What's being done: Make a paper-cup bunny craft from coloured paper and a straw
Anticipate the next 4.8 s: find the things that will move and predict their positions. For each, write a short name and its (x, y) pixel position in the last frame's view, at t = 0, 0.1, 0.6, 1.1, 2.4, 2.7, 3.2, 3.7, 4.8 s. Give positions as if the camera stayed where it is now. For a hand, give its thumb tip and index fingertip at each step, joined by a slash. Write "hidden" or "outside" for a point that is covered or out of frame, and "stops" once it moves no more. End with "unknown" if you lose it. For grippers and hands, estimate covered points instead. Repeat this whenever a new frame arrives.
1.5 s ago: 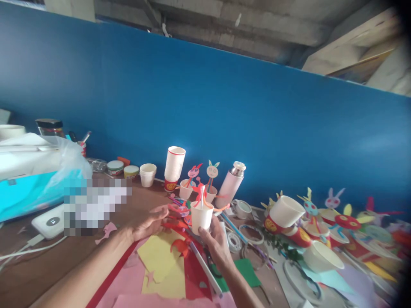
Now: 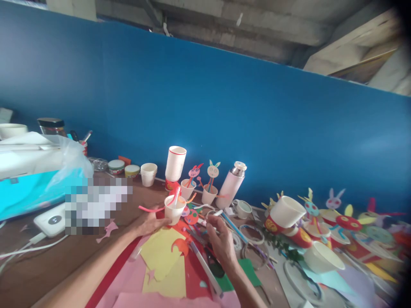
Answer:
paper cup with red straws and orange bunny cutout: (174, 210) (174, 210) (177, 212) (168, 199) (183, 213) (185, 221) stops
left hand: (175, 219)/(176, 205) (173, 219)/(174, 206) (175, 223)/(176, 208) (168, 209)/(166, 198) (169, 219)/(168, 203) (168, 220)/(169, 205) (169, 203)/(170, 205) (180, 254)/(178, 266) (181, 223)/(183, 202)
right hand: (209, 224)/(207, 219) (209, 225)/(206, 220) (209, 224)/(205, 223) (209, 224)/(205, 224) (208, 225)/(204, 224) (211, 224)/(206, 225) (225, 218)/(221, 220) (226, 235)/(222, 239) (197, 262)/(197, 270)

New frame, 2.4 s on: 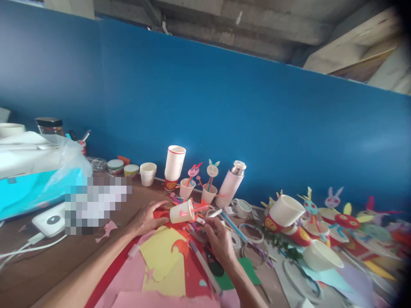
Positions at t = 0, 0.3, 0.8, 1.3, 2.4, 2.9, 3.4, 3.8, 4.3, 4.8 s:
paper cup with red straws and orange bunny cutout: (182, 212) (184, 220) (184, 220) (184, 220) (184, 219) (187, 218) (178, 204) (171, 193) (159, 183) (168, 195)
left hand: (168, 218)/(168, 202) (168, 219)/(169, 204) (168, 202)/(169, 205) (179, 253)/(177, 265) (180, 223)/(182, 201) (186, 227)/(189, 208) unknown
right hand: (207, 224)/(204, 224) (210, 223)/(206, 224) (224, 217)/(220, 219) (226, 234)/(221, 238) (197, 261)/(196, 269) (197, 259)/(196, 267) (197, 261)/(196, 269) (197, 260)/(196, 267) (197, 261)/(196, 268) (198, 261)/(196, 264)

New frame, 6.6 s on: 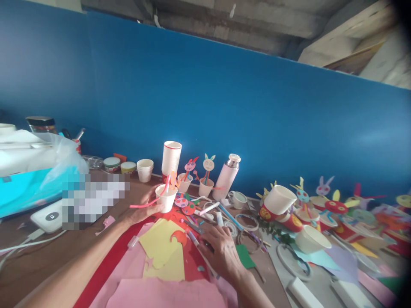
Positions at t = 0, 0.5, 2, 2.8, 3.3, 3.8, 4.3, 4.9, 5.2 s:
paper cup with red straws and orange bunny cutout: (166, 198) (169, 201) (178, 210) (181, 216) (182, 218) (185, 221) (188, 214) (189, 212) (191, 209)
left hand: (164, 205)/(166, 185) (169, 209)/(173, 192) (174, 206)/(180, 200) (151, 188)/(152, 185) (147, 186)/(151, 180) (150, 186)/(153, 182) (157, 189)/(161, 186) (175, 202)/(179, 202) (191, 222)/(194, 220)
right hand: (201, 242)/(201, 243) (197, 233)/(196, 239) (191, 216)/(183, 216) (190, 221)/(183, 224) (193, 221)/(188, 225) (193, 220)/(188, 222) (197, 216)/(191, 218) (215, 202)/(209, 202) (197, 225)/(196, 224)

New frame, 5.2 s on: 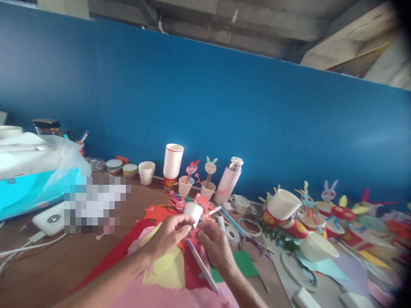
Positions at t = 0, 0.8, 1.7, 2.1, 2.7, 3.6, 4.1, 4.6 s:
small white stapler: (222, 225) (222, 225) (222, 225) (222, 225) (222, 225) (222, 224) (224, 215) (206, 218)
left hand: (192, 227)/(196, 225) (196, 234)/(198, 234) (196, 232)/(193, 237) (194, 229)/(192, 234) (197, 234)/(200, 238) (192, 232)/(190, 235) (192, 232)/(190, 233) (189, 224)/(189, 225)
right hand: (199, 231)/(197, 229) (197, 235)/(199, 228) (196, 236)/(194, 237) (203, 234)/(200, 238) (199, 239)/(195, 240) (222, 226)/(223, 222) (230, 218)/(225, 213) (213, 222)/(207, 213)

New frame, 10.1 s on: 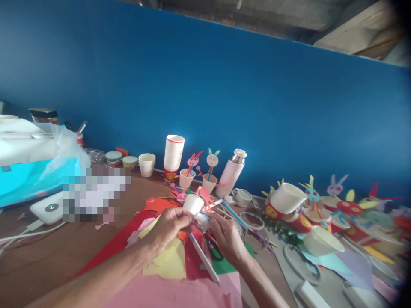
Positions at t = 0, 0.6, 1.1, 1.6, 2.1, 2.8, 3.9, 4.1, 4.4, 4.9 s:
right hand: (212, 220)/(203, 219) (210, 221)/(201, 217) (210, 221)/(202, 220) (211, 218)/(205, 220) (205, 223)/(202, 221) stops

